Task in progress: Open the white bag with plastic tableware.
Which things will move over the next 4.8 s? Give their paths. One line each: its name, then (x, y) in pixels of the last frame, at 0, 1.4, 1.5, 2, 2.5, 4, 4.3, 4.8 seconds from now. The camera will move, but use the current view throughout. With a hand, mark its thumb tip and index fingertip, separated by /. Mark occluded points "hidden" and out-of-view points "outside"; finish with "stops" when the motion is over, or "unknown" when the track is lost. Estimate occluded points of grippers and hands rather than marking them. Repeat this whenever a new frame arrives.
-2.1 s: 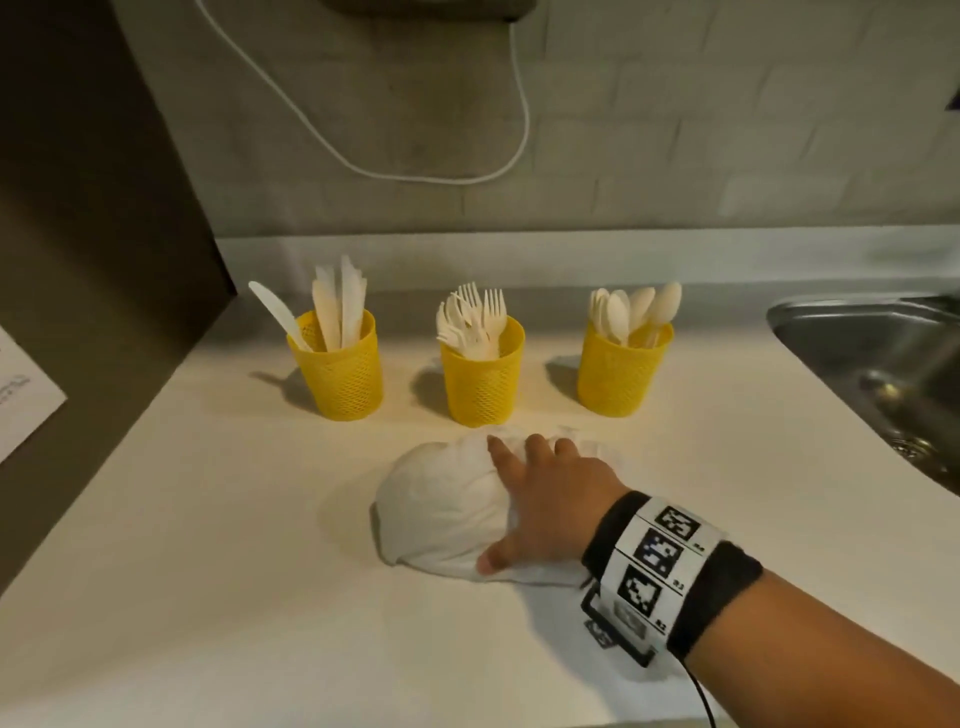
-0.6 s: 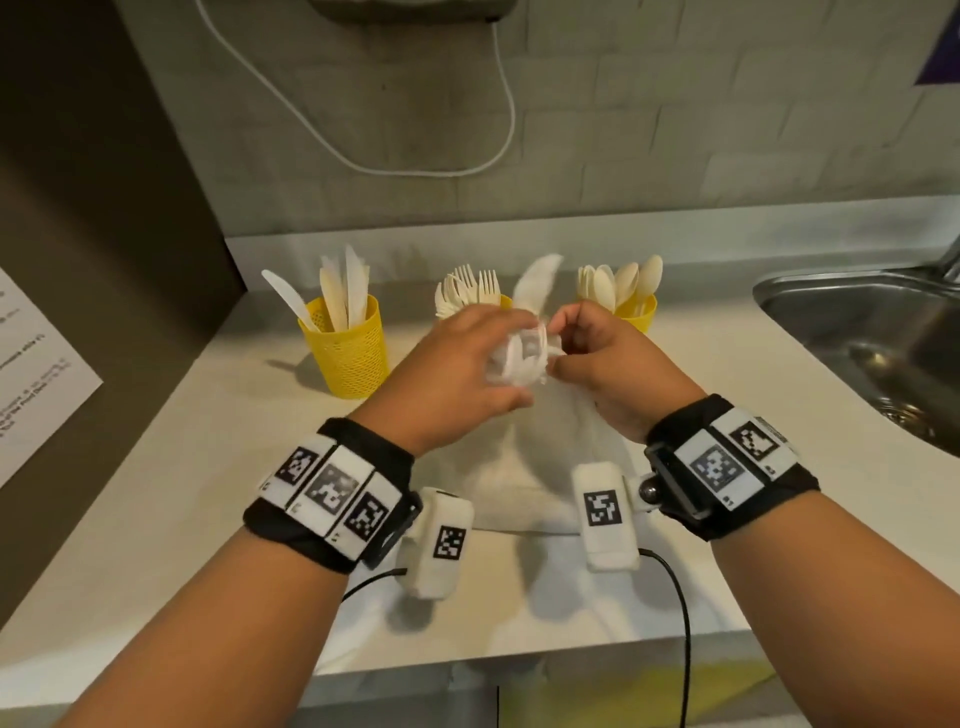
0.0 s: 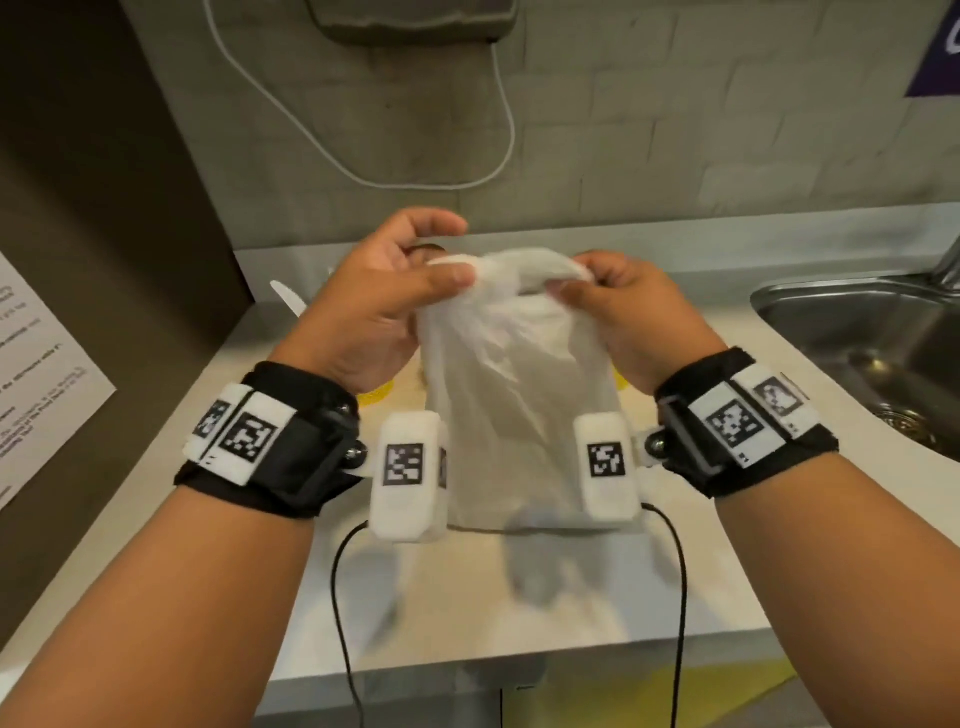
white plastic bag: (518, 398) (522, 440) (524, 442) (520, 465) (516, 457) (508, 471) (503, 463) (506, 461)
left hand: (480, 286)/(461, 233) (332, 363)/(343, 354) (347, 402)/(353, 410) (379, 397)/(373, 393) (356, 367)/(367, 362) (360, 432)/(371, 427) (388, 385)/(390, 402) (376, 398)/(394, 418)
right hand: (539, 286)/(537, 288) (665, 364)/(633, 343) (668, 371)/(656, 332) (652, 401)/(653, 377) (648, 419)/(649, 364) (614, 405)/(594, 401) (630, 408)/(639, 386) (629, 392)/(610, 376)

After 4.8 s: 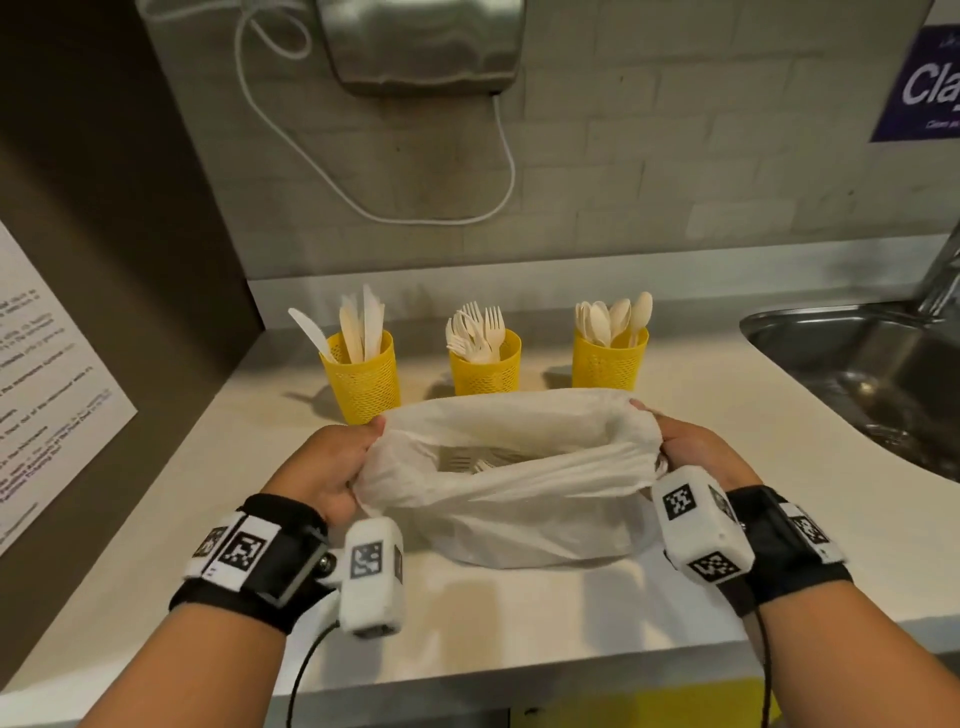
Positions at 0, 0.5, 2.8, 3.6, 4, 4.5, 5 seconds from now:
white plastic bag: (513, 477) (508, 490) (513, 483) (501, 471) (504, 478) (509, 493) (485, 490)
left hand: (388, 418)/(404, 437) (374, 408)/(398, 440) (388, 459)/(404, 465) (397, 491)/(418, 443) (416, 458)/(439, 430) (427, 524)/(427, 416) unknown
right hand: (627, 410)/(609, 395) (604, 462)/(614, 438) (621, 406)/(608, 441) (606, 467)/(580, 403) (585, 447)/(566, 430) (576, 502)/(585, 420) unknown

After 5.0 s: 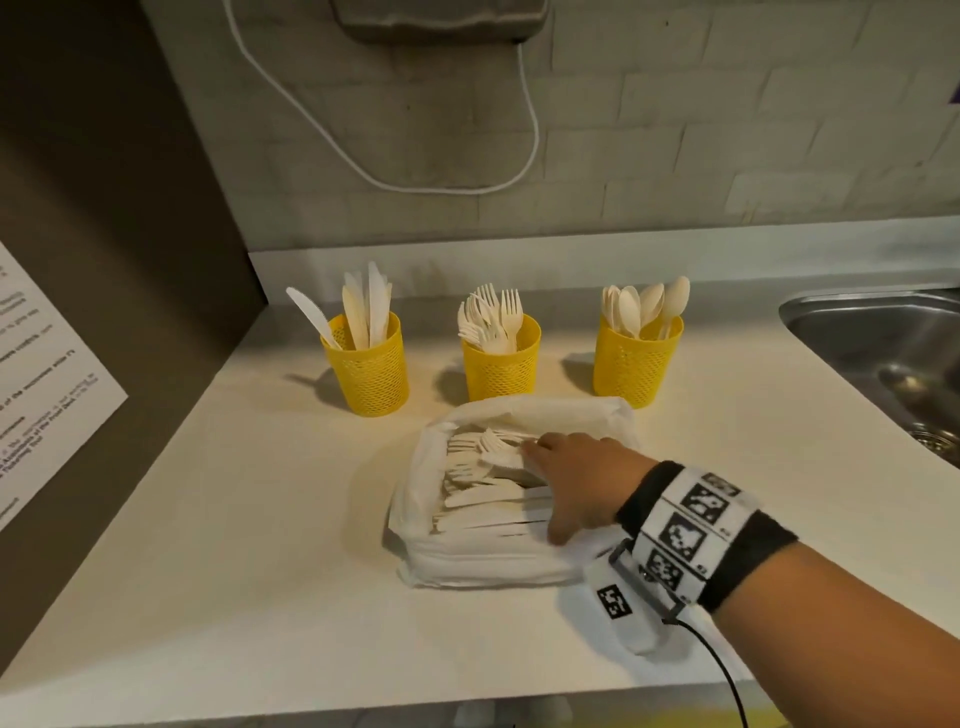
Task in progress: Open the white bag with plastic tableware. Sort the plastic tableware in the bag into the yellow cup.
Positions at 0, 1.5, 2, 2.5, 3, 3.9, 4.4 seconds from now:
few white and cream plastic knives: hidden hidden hidden hidden hidden (419, 318) (368, 303)

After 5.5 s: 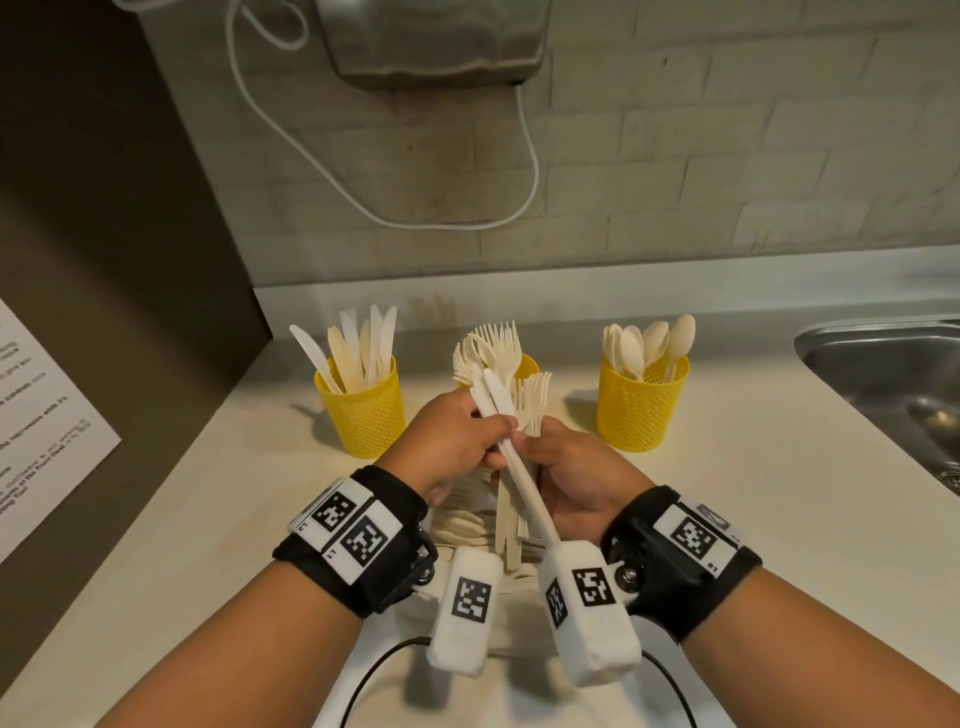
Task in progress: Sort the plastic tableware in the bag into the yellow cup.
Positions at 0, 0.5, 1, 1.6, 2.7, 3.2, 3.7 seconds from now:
bunch of plastic forks and knives: (522, 450) (530, 415) (578, 402) (566, 420) (544, 343) (518, 353) (505, 358)
pair of white plastic knives: (513, 450) (499, 453) (303, 265) (366, 329) hidden hidden hidden
left hand: (512, 418)/(515, 406) (503, 425)/(511, 410) (309, 236)/(311, 224) (448, 361)/(435, 334) (525, 407)/(521, 408) unknown
right hand: (504, 431)/(484, 414) (496, 424)/(481, 406) (554, 410)/(555, 382) (543, 446)/(542, 404) (524, 372)/(517, 350) unknown

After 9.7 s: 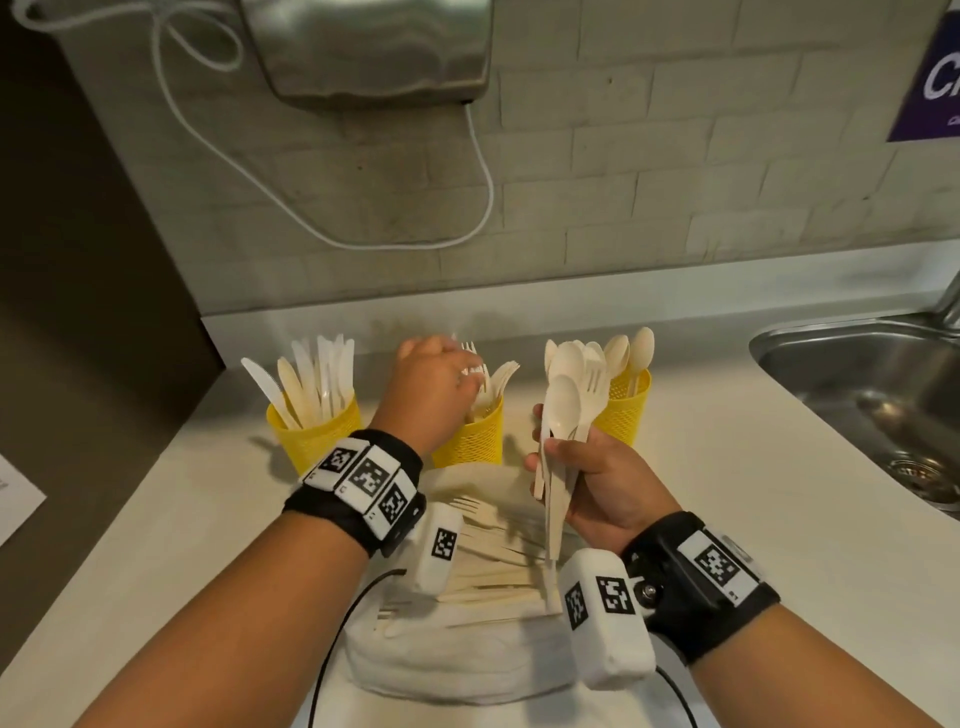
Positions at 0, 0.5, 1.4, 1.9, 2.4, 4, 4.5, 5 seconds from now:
bunch of mixed plastic spoons and forks: (567, 428) (503, 424) (556, 398) (573, 424) (700, 315) hidden hidden hidden
white plastic knife: hidden (460, 444) (314, 375) (272, 390) stops
few plastic spoons: hidden hidden hidden (533, 408) (619, 274) (622, 343) stops
left hand: (474, 371)/(478, 355) (449, 409)/(448, 407) (312, 364)/(310, 332) (543, 389)/(553, 369) (625, 231)/(626, 232) unknown
right hand: (538, 445)/(531, 416) (466, 439)/(448, 411) (524, 417)/(508, 412) (530, 441)/(509, 437) (661, 331)/(635, 325) unknown

